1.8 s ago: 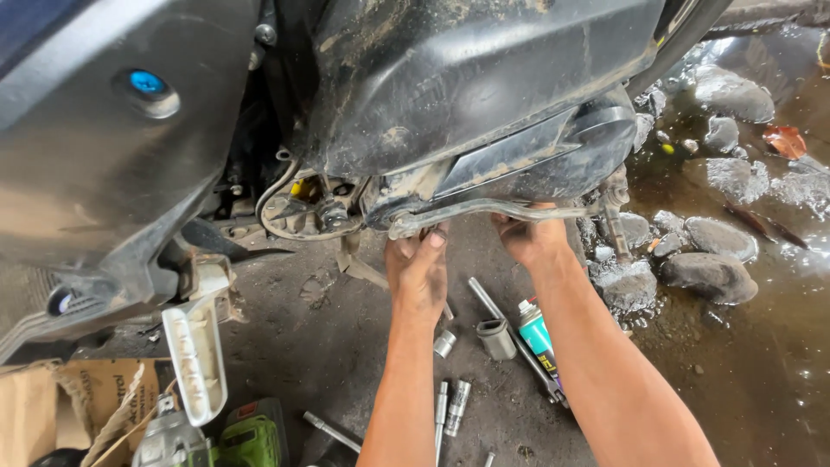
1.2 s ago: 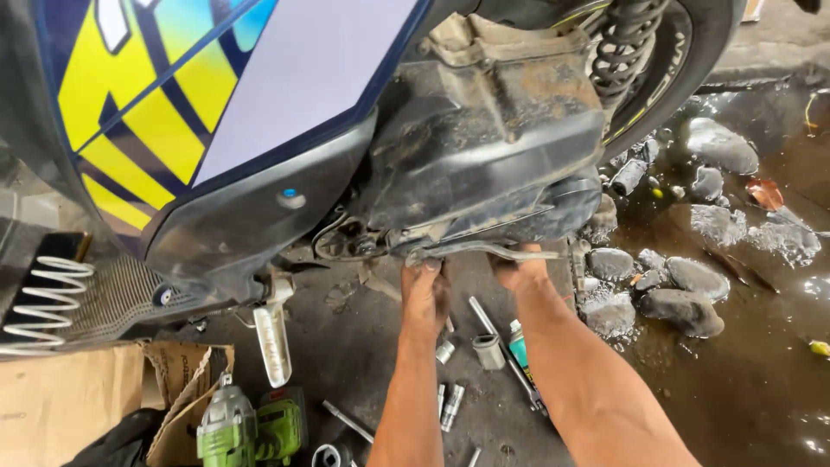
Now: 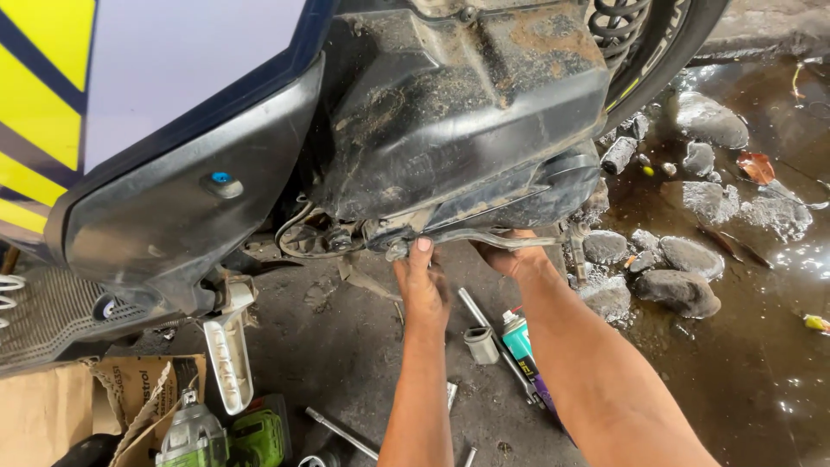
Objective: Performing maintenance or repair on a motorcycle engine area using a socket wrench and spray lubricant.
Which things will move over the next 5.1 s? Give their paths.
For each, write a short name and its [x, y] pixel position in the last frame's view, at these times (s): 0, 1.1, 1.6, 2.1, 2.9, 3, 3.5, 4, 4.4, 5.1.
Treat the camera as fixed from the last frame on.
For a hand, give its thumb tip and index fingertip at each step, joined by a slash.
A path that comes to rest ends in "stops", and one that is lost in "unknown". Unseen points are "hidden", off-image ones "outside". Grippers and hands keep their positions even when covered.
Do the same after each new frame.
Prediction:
steel socket extension bar: [431, 447] [431, 447] [431, 447] [459, 445] [445, 383] [450, 342] [458, 277] [466, 267] [478, 267] [488, 265]
dusty grey plastic duct: hidden [380, 333] [365, 343] stops
left hand: [427, 251]/[415, 251] [340, 327]/[329, 328] [371, 412]/[368, 391] [428, 443]/[398, 392] [458, 303]/[418, 256] [462, 277]/[417, 244] [483, 233]/[477, 221] [487, 231]/[468, 216] [482, 229]/[466, 215] [500, 234]/[486, 217]
right hand: [493, 223]/[488, 219] [487, 213]/[472, 214] [474, 213]/[466, 206] [464, 226]/[454, 230] [463, 335]/[461, 326] [467, 312]/[464, 309] [471, 295]/[475, 294] [480, 288]/[485, 280] [484, 286]/[493, 277] [498, 271]/[502, 274]

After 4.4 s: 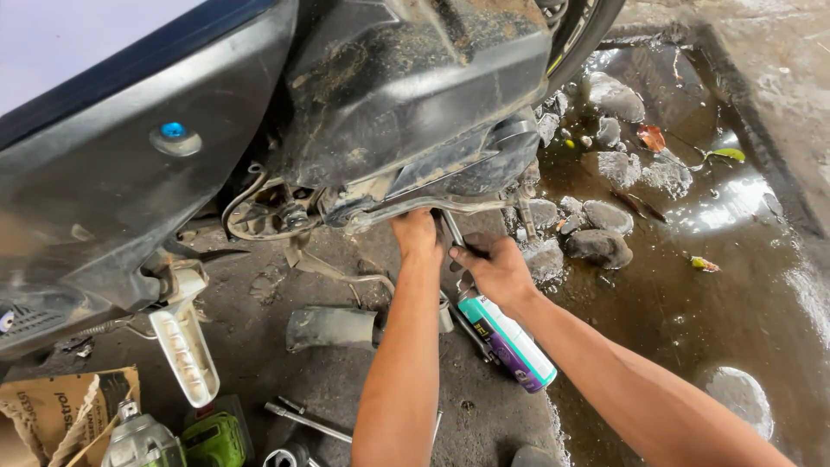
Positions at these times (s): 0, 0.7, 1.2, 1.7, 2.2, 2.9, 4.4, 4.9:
left hand: [437, 203]/[420, 191] [455, 206]/[440, 190] [446, 206]/[434, 193] [468, 205]/[433, 201] [445, 204]/[431, 200] [458, 201]/[441, 200] [465, 222]/[464, 232] [461, 238]/[466, 240]
right hand: [447, 256]/[453, 247] [458, 240]/[461, 244] [478, 246]/[474, 264] [469, 246]/[473, 252] [466, 241]/[461, 252] [468, 234]/[472, 247] [472, 238]/[467, 261] [491, 359]/[515, 325]

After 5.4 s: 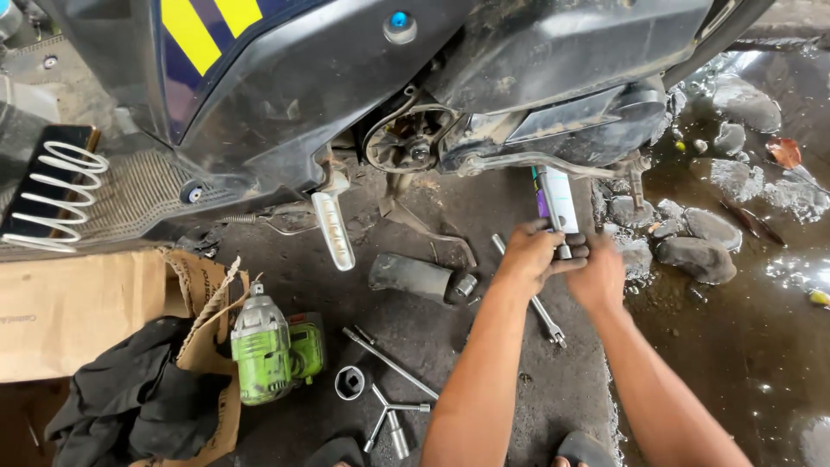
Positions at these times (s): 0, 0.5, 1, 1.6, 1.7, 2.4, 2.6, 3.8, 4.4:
long steel breaker bar handle: [534, 298] [556, 301] [619, 347] [592, 260] [600, 266] [595, 343] [599, 341] [598, 333] [618, 331]
left hand: [567, 233]/[565, 223] [568, 242]/[569, 228] [571, 234]/[566, 224] [574, 239]/[573, 235] [588, 253]/[583, 240] [576, 259]/[586, 241] [584, 266]/[587, 259] [581, 270]/[582, 251] [570, 224]/[574, 222]
right hand: [564, 266]/[576, 253] [568, 333]/[588, 329] [600, 286]/[595, 272] [581, 268]/[605, 260] [586, 272]/[614, 260] [611, 359]/[585, 369] [616, 369]/[598, 365] [616, 360]/[594, 380] [628, 394]/[626, 351]

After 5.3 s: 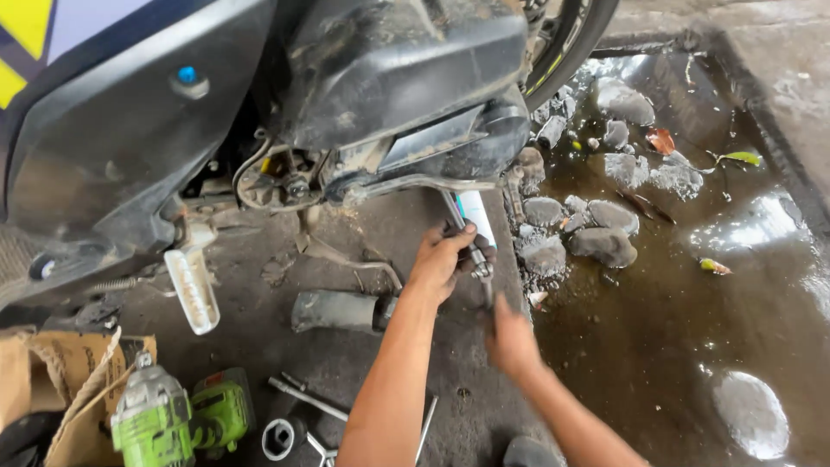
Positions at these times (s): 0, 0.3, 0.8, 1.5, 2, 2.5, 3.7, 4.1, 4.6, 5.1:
steel socket extension bar: [458, 221] [459, 234] [466, 238] [470, 236] [475, 244] [464, 253] [470, 242] [479, 249] [483, 250] [486, 251]
long steel breaker bar handle: [489, 293] [476, 356] [469, 352] [501, 296] [547, 257] [478, 287] [572, 256] [595, 277] [599, 291] [578, 273]
left hand: [478, 232]/[475, 232] [479, 239]/[468, 233] [450, 200]/[452, 200] [447, 195]/[454, 194] [448, 198]/[445, 189] [445, 209]/[450, 192] [452, 192]/[455, 187] [454, 204]/[456, 198] stops
right hand: [488, 320]/[493, 309] [468, 401]/[476, 393] [470, 427]/[442, 380] [483, 313]/[499, 305] [576, 213]/[582, 219] [463, 286]/[474, 293] [475, 276]/[487, 257] [477, 289]/[494, 255] [501, 285]/[492, 250] [490, 285]/[494, 254]

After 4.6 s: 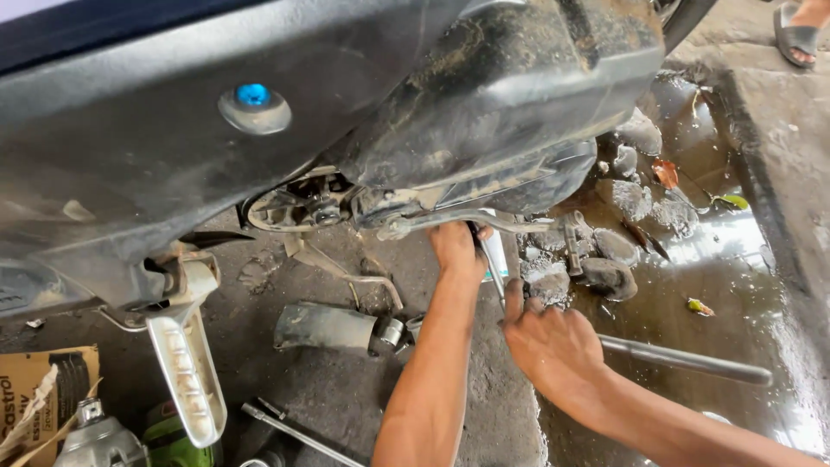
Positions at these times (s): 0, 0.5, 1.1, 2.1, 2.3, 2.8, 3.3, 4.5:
long steel breaker bar handle: [638, 350] [614, 325] [516, 325] [517, 342] [583, 311] [517, 298] [622, 290] [563, 312]
left hand: [461, 214]/[463, 209] [465, 213]/[466, 207] [468, 219]/[467, 214] [461, 224]/[457, 219] [458, 224]/[454, 218] [455, 222]/[450, 216] [459, 222]/[452, 217] [456, 219]/[446, 213]
right hand: [525, 325]/[516, 282] [512, 323]/[518, 287] [498, 318]/[499, 313] [489, 325]/[494, 318] [490, 316]/[504, 294] [502, 315]/[497, 300] [518, 306]/[508, 261] [501, 329]/[497, 309]

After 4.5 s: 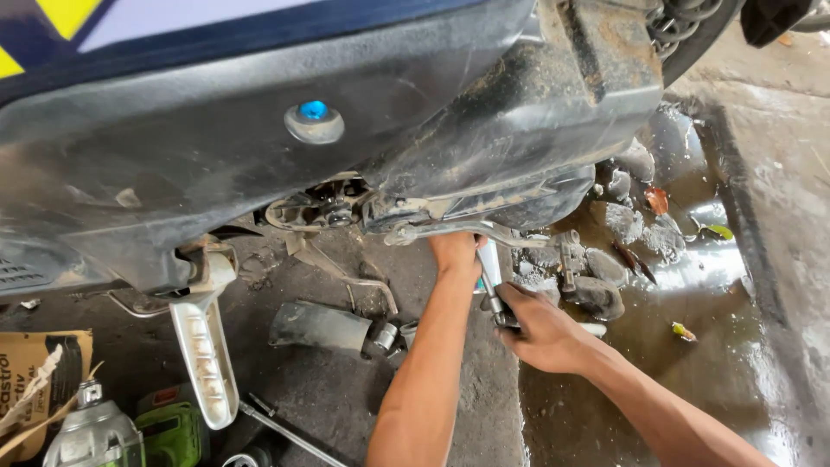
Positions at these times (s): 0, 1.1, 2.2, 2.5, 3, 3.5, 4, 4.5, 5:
steel socket extension bar: [489, 285] [482, 268] [497, 286] [482, 287] [488, 285] [498, 285] [496, 285] [502, 286] [490, 286]
long steel breaker bar handle: [558, 324] [524, 306] [610, 309] [555, 313] [505, 322] [644, 320] [527, 322] [642, 316] [610, 328]
left hand: [459, 227]/[450, 221] [474, 230]/[473, 223] [477, 240]/[469, 221] [469, 227]/[474, 221] [470, 225]/[455, 222] [472, 226]/[481, 232] [469, 217]/[477, 221] [480, 234]/[481, 231] [464, 230]/[474, 228]
right hand: [497, 337]/[494, 317] [504, 336]/[510, 313] [684, 274]/[687, 271] [585, 283]/[608, 283] [512, 311]/[496, 316] [555, 325]/[579, 311] [513, 319]/[510, 313] [548, 324]/[578, 312] [527, 344]/[554, 334]

